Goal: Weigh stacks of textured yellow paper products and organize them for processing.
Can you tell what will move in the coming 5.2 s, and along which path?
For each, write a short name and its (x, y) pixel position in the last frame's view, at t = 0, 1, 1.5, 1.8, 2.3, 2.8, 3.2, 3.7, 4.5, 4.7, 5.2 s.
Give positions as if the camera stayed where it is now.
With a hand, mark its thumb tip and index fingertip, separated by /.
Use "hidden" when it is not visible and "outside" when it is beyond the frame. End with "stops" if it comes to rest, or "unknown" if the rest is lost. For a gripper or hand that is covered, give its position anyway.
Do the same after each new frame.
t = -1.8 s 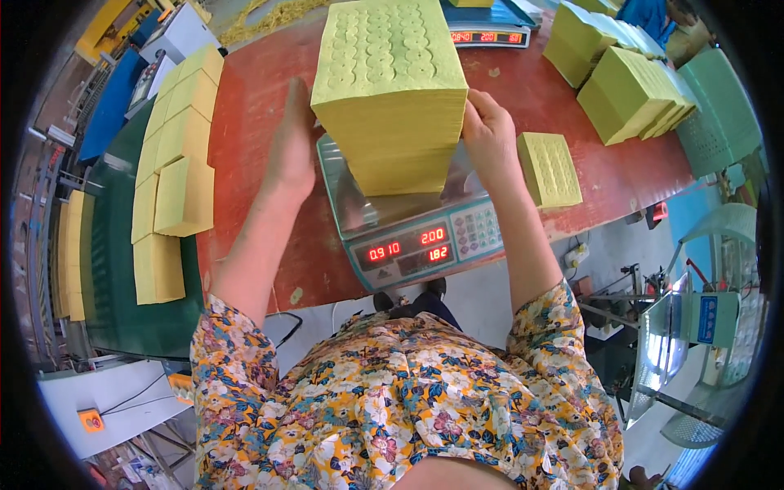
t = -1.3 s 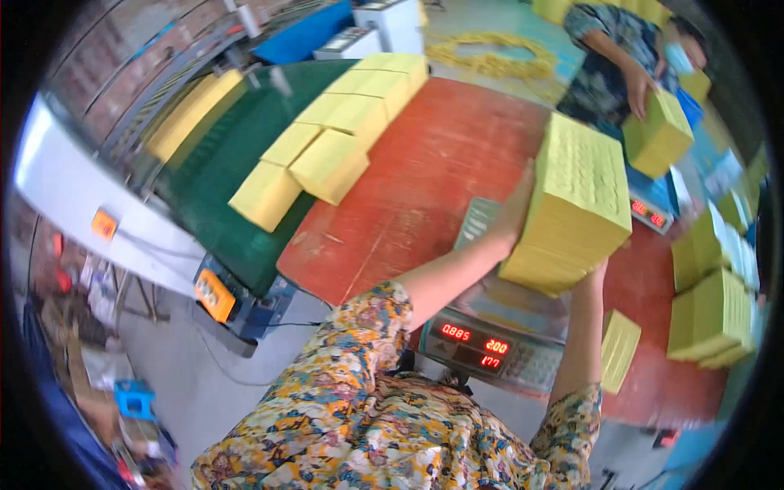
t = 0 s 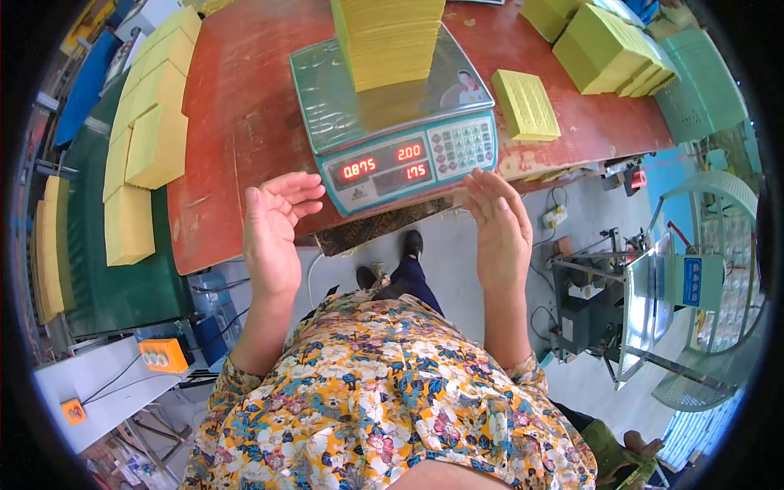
thin bunch of yellow sheets: (527, 103) (527, 103) (531, 99) (533, 100) (539, 136) outside outside outside hidden hidden hidden
left hand: (247, 191)/(303, 177) (554, 173)/(553, 162) (529, 139)/(533, 128) (530, 134)/(534, 128) (538, 179)/(544, 163) (461, 3)/(457, 24) outside outside (191, 155)/(209, 163) (203, 159)/(227, 168) (217, 124)/(241, 120)
right hand: (500, 201)/(488, 175) (588, 161)/(583, 146) (590, 155)/(583, 143) (588, 157)/(581, 145) (548, 164)/(540, 161) (557, 36)/(547, 29) outside outside (530, 88)/(518, 76) (534, 99)/(523, 86) (528, 101)/(517, 89)

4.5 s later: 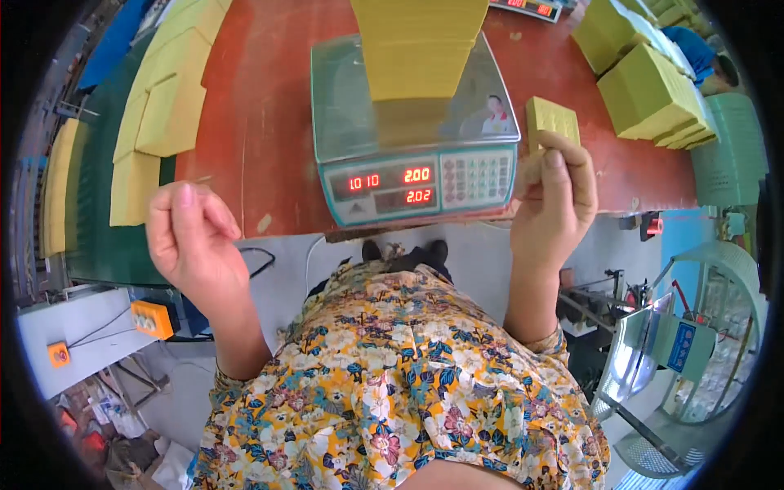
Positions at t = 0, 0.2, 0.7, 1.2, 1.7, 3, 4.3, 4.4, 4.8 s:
tall yellow paper stack: (416, 47) (416, 47) (416, 47) (385, 26) (447, 80) (596, 89) (587, 81) (588, 83) (582, 78)
left hand: (181, 187)/(198, 195) (188, 201)/(211, 211) (205, 159)/(230, 154) (346, 45)/(367, 42) (381, 91)/(405, 87) (610, 67)/(600, 73) (585, 135)/(575, 103) (587, 134)/(576, 108) (582, 130)/(573, 110)
right hand: (550, 153)/(540, 137) (551, 169)/(542, 151) (546, 165)/(537, 149) (448, 68)/(434, 56) (510, 156)/(498, 136) (612, 138)/(594, 130) (647, 151)/(663, 158) (659, 152)/(668, 161) (653, 133)/(658, 141)

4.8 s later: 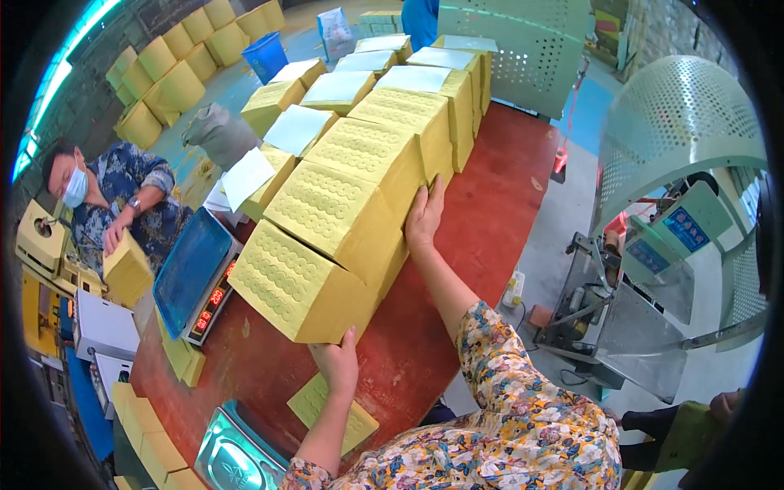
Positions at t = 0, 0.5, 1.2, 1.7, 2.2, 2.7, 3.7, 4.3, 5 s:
yellow embossed paper stack: outside outside outside (195, 488) outside outside (215, 464) (222, 466) (222, 466)
yellow embossed paper stack: (158, 470) (158, 470) (158, 470) (158, 470) (158, 470) (158, 470) (158, 470) (157, 466) outside
left hand: (350, 330)/(327, 321) (348, 325)/(318, 308) outside (175, 478)/(169, 473) outside outside (213, 484)/(220, 469) (163, 463)/(161, 457) outside/(209, 487)
right hand: (422, 189)/(440, 177) (434, 212)/(442, 193) outside outside outside outside (211, 485)/(196, 472) outside outside

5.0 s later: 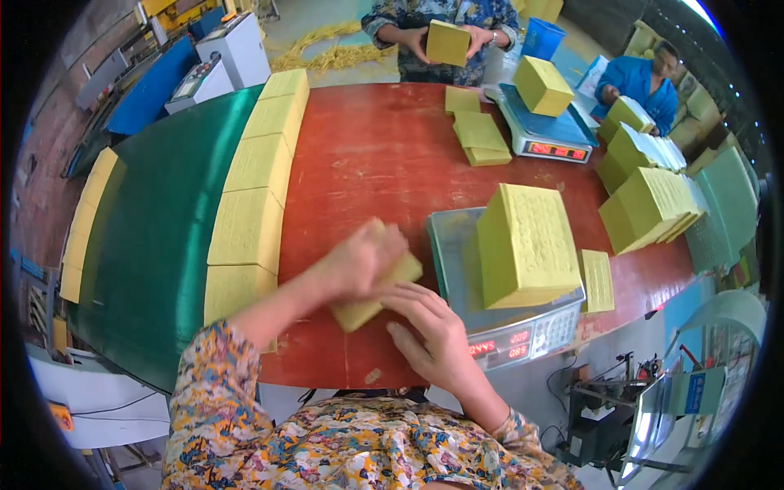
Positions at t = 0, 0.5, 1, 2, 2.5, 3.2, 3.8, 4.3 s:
yellow embossed paper stack: (527, 245) (527, 245) (527, 245) (527, 245) (527, 245) (511, 274) (521, 258) (531, 261)
yellow embossed paper stack: (377, 284) (364, 368) (363, 394) (568, 217) (550, 205) (539, 199) (548, 193) (568, 229)
left hand: (395, 285)/(398, 252) (365, 424)/(362, 406) (309, 409)/(333, 386) (563, 188)/(535, 176) (540, 167)/(520, 171) (494, 190)/(498, 190) (499, 207)/(492, 197) (421, 421)/(431, 411)
right hand: (396, 324)/(391, 299) (360, 345)/(362, 334) (390, 388)/(395, 376) (597, 226)/(572, 219) (575, 214)/(555, 217) (581, 207)/(551, 194) (578, 222)/(547, 208) (540, 404)/(521, 395)

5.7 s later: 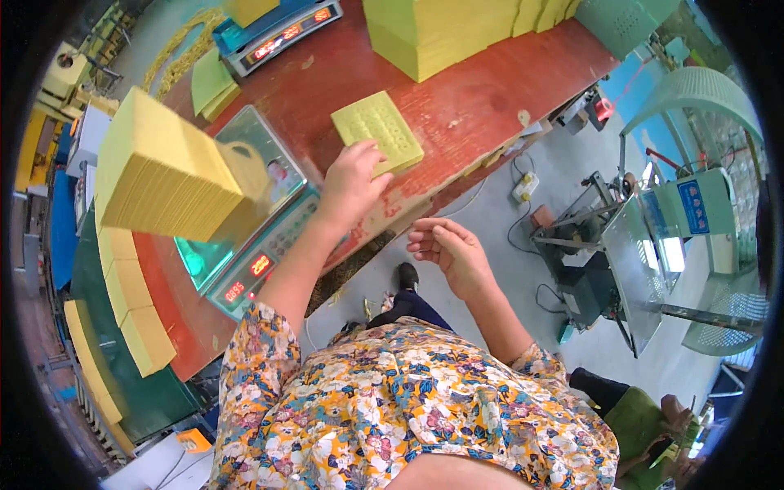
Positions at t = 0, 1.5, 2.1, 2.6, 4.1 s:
thin bunch of yellow sheets: (377, 131) (104, 142) (134, 129) (134, 136) hidden
left hand: (384, 178)/(381, 159) (84, 198)/(97, 210) (107, 159)/(113, 173) (110, 167)/(113, 183) (126, 232)/(144, 212)
right hand: (436, 229)/(417, 224) (140, 145)/(136, 112) (147, 120)/(149, 92) (151, 123)/(151, 103) (210, 134)/(203, 130)

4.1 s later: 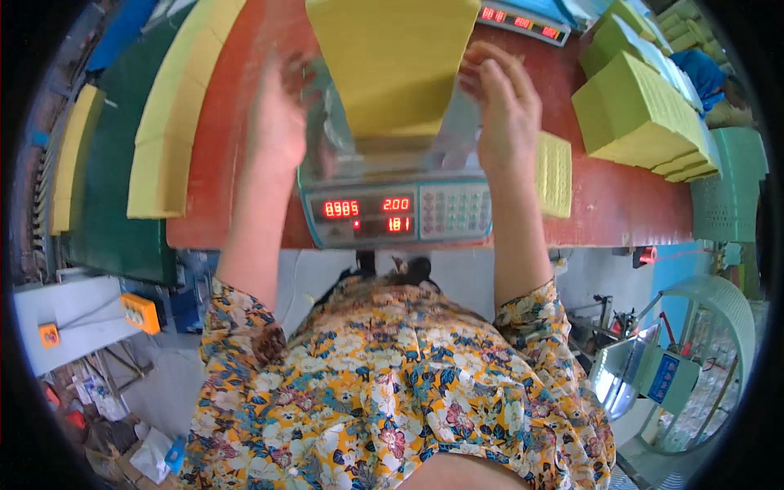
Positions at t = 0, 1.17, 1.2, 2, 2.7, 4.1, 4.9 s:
yellow embossed paper stack: (394, 104) (431, 159) (434, 159) (650, 249) (668, 255) (707, 214) (708, 218)
yellow embossed paper stack: (392, 34) (416, 71) (418, 72) (673, 231) (695, 246) (725, 211) (724, 218)
left hand: (276, 50)/(307, 50) (351, 19)/(380, 32) (349, 23)/(377, 34) (669, 218)/(657, 206) (661, 239)/(693, 238) (709, 205)/(724, 208) (566, 291)/(574, 268)
right hand: (493, 66)/(478, 51) (447, 179)/(424, 174) (448, 182)/(425, 176) (632, 265)/(623, 251) (617, 262)/(614, 258) (689, 216)/(686, 209) (617, 264)/(611, 259)

